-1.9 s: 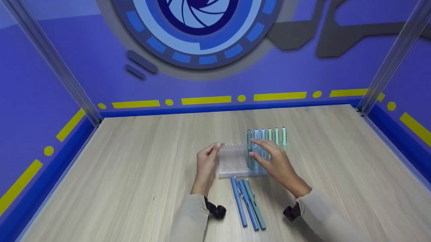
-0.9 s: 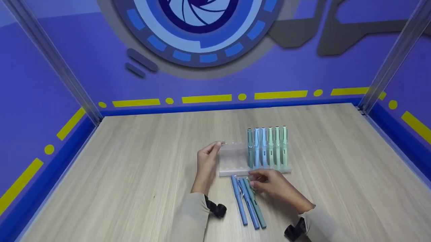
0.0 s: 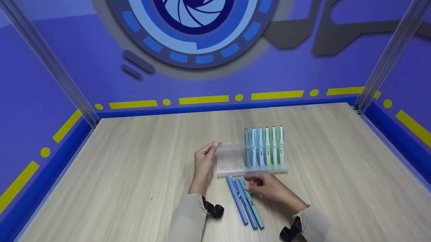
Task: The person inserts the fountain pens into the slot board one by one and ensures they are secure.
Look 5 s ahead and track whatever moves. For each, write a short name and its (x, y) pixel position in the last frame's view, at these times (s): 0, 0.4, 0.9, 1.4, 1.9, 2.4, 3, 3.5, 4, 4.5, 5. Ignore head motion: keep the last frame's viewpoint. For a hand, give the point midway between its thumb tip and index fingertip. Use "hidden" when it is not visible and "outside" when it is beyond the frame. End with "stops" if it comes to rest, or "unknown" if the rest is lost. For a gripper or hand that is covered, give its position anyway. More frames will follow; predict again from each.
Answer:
dark green fountain pen: (252, 204) (251, 204) (250, 205) (253, 204) (255, 205) (256, 205) (255, 202) (254, 196) (252, 187) (251, 174) (248, 165)
right hand: (247, 184) (246, 185) (242, 186) (245, 186) (246, 187) (247, 188) (248, 182) (248, 176) (248, 168) (250, 155) (249, 148)

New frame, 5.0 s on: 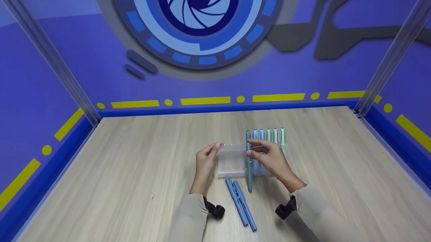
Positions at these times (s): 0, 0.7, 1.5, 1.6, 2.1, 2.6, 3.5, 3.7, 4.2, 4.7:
dark green fountain pen: (249, 166) (247, 153) (245, 153) (245, 153) (243, 153) (242, 152) stops
right hand: (251, 149) (252, 140) (248, 142) (247, 143) (244, 143) (243, 140) (242, 137) (242, 137) (243, 136) (242, 145)

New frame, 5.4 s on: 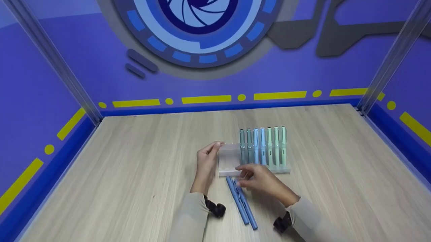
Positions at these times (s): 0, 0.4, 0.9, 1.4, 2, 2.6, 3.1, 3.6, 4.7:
blue fountain pen: (246, 204) (246, 204) (246, 204) (248, 204) (250, 205) (251, 204) (251, 203) (250, 196) (243, 164)
right hand: (239, 178) (239, 185) (236, 188) (237, 189) (241, 190) (242, 189) (243, 185) (244, 178) (244, 147)

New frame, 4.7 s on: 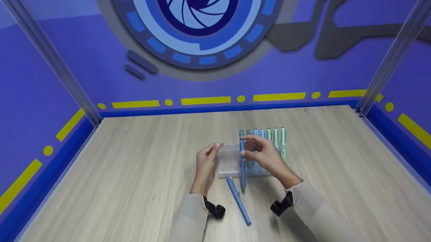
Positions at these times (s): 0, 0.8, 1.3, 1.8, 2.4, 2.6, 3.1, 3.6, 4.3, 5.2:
blue fountain pen: (242, 165) (239, 153) (239, 152) (238, 152) (237, 152) stops
right hand: (243, 148) (242, 140) (242, 140) (241, 143) (238, 143) (238, 143) (237, 140) (236, 139) (237, 137) (239, 159)

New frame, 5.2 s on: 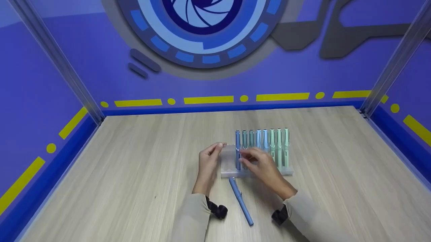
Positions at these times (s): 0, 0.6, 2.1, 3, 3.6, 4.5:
right hand: (242, 159) (240, 182) (234, 188) (231, 190) (234, 190) (235, 189)

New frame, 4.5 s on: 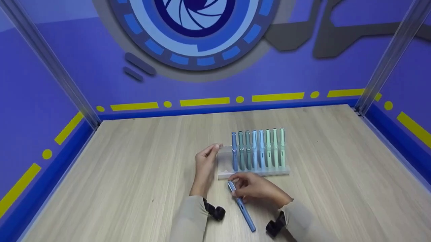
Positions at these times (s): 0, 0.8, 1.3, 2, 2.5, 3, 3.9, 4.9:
blue fountain pen: (241, 206) (238, 197) (236, 184) (233, 163) (232, 154) (231, 154) stops
right hand: (233, 191) (232, 180) (233, 166) (234, 148) (235, 142) (234, 143) (231, 145) (229, 142)

